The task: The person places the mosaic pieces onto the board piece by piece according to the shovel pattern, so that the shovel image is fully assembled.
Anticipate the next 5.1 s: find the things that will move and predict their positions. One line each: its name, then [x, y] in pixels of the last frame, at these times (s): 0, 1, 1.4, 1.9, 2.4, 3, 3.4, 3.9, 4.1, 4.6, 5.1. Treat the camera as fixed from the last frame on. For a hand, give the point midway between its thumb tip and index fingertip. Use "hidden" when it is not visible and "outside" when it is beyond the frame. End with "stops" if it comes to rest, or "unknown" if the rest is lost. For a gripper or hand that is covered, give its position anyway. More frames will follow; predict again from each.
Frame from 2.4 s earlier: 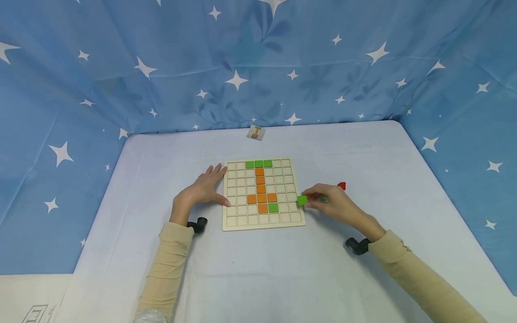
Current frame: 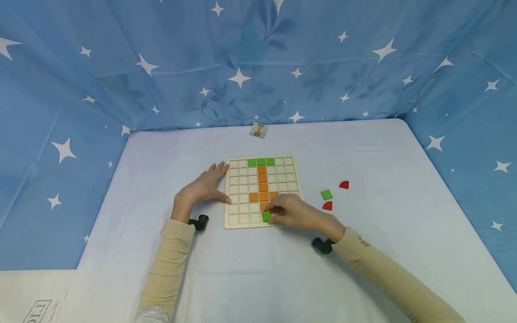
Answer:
right hand: [271, 219] [271, 219] [271, 218] [272, 218] [281, 214] [297, 209] [305, 204] [314, 199] [317, 198] [325, 196] [330, 197]

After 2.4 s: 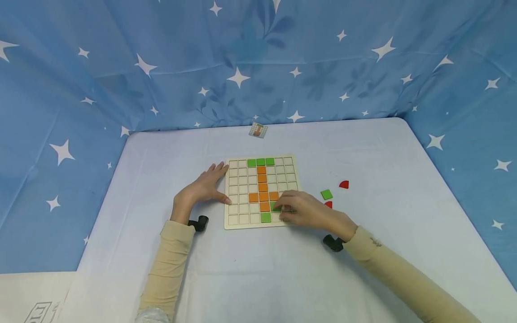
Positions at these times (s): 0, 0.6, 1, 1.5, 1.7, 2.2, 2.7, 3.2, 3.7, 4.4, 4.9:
green square tile: [326, 194] [326, 194] [326, 194] [326, 194] [326, 194] [326, 194] [328, 193] [326, 193] [319, 193] [314, 192] [307, 193]
right hand: [281, 214] [296, 209] [305, 204] [314, 199] [317, 198] [325, 196] [330, 197] [328, 197] [324, 194] [321, 194] [313, 194]

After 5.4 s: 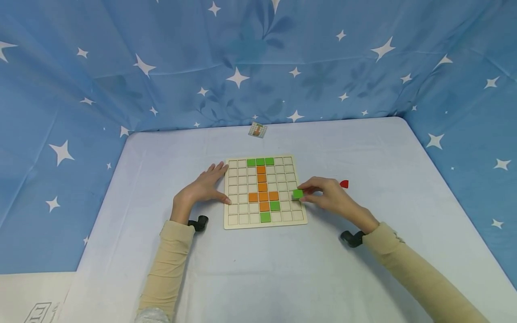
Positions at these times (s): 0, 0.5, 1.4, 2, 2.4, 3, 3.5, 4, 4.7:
green square tile: [297, 194] [288, 195] [279, 198] [271, 200] [264, 201] [257, 206] stops
right hand: [304, 196] [295, 198] [285, 200] [276, 202] [269, 203] [260, 208] [256, 208] [257, 210] [264, 209]

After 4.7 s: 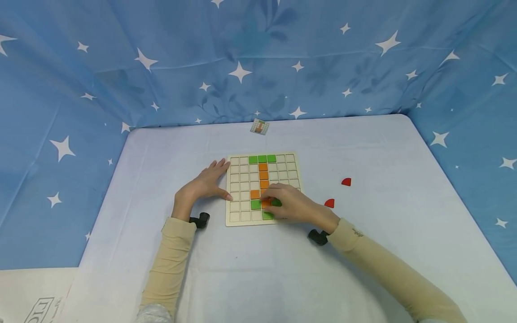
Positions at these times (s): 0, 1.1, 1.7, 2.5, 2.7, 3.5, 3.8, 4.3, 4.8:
red quarter-circle tile: [330, 203] [330, 203] [330, 203] [330, 203] [330, 203] [326, 201] [324, 201] [322, 196] [315, 197]
right hand: [266, 207] [298, 205] [314, 204] [329, 206] [333, 206] [331, 205] [328, 204] [325, 197] [319, 198]

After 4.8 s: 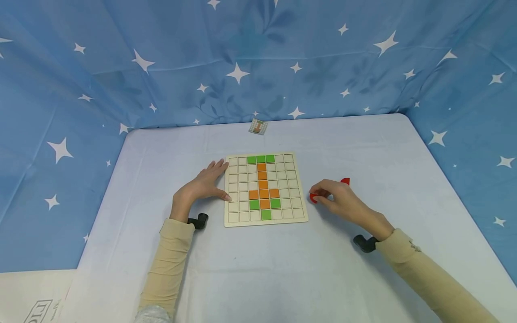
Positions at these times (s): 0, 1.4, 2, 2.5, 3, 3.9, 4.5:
red quarter-circle tile: [313, 197] [292, 196] [281, 199] [271, 201] [260, 205] [252, 213] [253, 211]
right hand: [318, 198] [295, 197] [284, 198] [274, 200] [260, 204] [252, 216] [253, 215]

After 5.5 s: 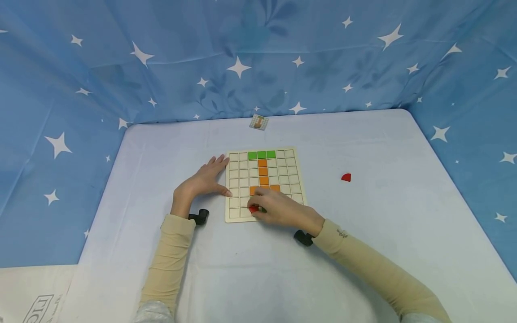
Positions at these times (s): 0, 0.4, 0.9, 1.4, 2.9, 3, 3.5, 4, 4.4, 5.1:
right hand: [255, 213] [257, 214] [257, 215] [257, 215] [317, 187] [321, 186] [339, 182] [348, 180] stops

